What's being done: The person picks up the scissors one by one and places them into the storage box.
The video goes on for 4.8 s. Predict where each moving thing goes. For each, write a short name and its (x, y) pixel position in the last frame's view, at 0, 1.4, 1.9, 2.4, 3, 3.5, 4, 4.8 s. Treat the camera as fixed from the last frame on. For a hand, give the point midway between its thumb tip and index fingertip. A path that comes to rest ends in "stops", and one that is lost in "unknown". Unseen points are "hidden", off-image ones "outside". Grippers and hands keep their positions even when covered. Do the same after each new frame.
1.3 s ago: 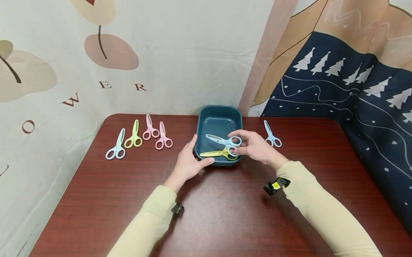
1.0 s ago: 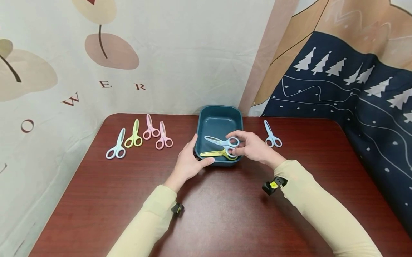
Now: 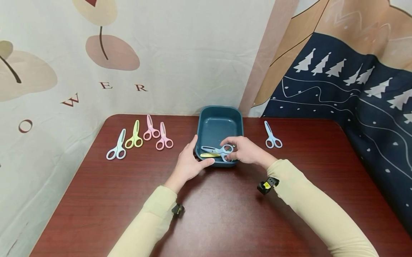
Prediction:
right hand: (218, 152) (226, 145) (233, 141) (242, 139) (251, 137) (258, 136) (263, 135) (267, 136)

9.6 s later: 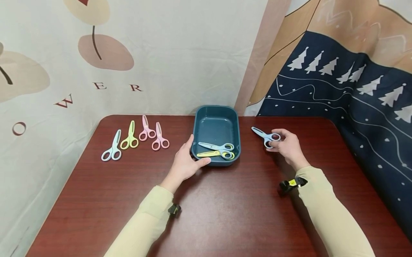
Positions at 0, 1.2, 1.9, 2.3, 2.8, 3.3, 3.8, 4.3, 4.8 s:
light blue scissors: (265, 136) (263, 127) (257, 126) (253, 126) (249, 127) (244, 128) (238, 129) (234, 131) (230, 131)
right hand: (265, 137) (265, 128) (259, 127) (256, 127) (252, 127) (248, 128) (243, 129) (238, 129) (234, 129)

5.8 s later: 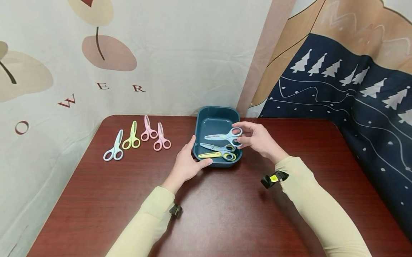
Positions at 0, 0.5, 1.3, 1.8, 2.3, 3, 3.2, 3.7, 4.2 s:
light blue scissors: (225, 137) (222, 141) (219, 147) (217, 147) (216, 147) (217, 147) (218, 152) stops
right hand: (229, 133) (226, 135) (221, 137) (219, 138) (216, 139) (216, 139) (216, 140) (218, 139) (222, 137)

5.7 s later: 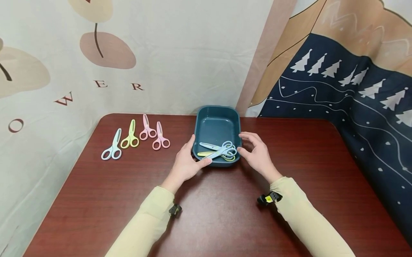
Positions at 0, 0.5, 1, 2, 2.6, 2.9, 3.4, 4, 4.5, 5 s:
right hand: (233, 142) (232, 144) (229, 147) stops

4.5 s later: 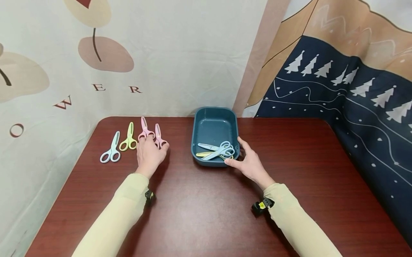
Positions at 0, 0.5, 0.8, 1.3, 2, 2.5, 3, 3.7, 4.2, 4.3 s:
pink scissors: (158, 138) (159, 138) (159, 138) (158, 138) (159, 137) (161, 136) (163, 135) (167, 135) (169, 132) (170, 131)

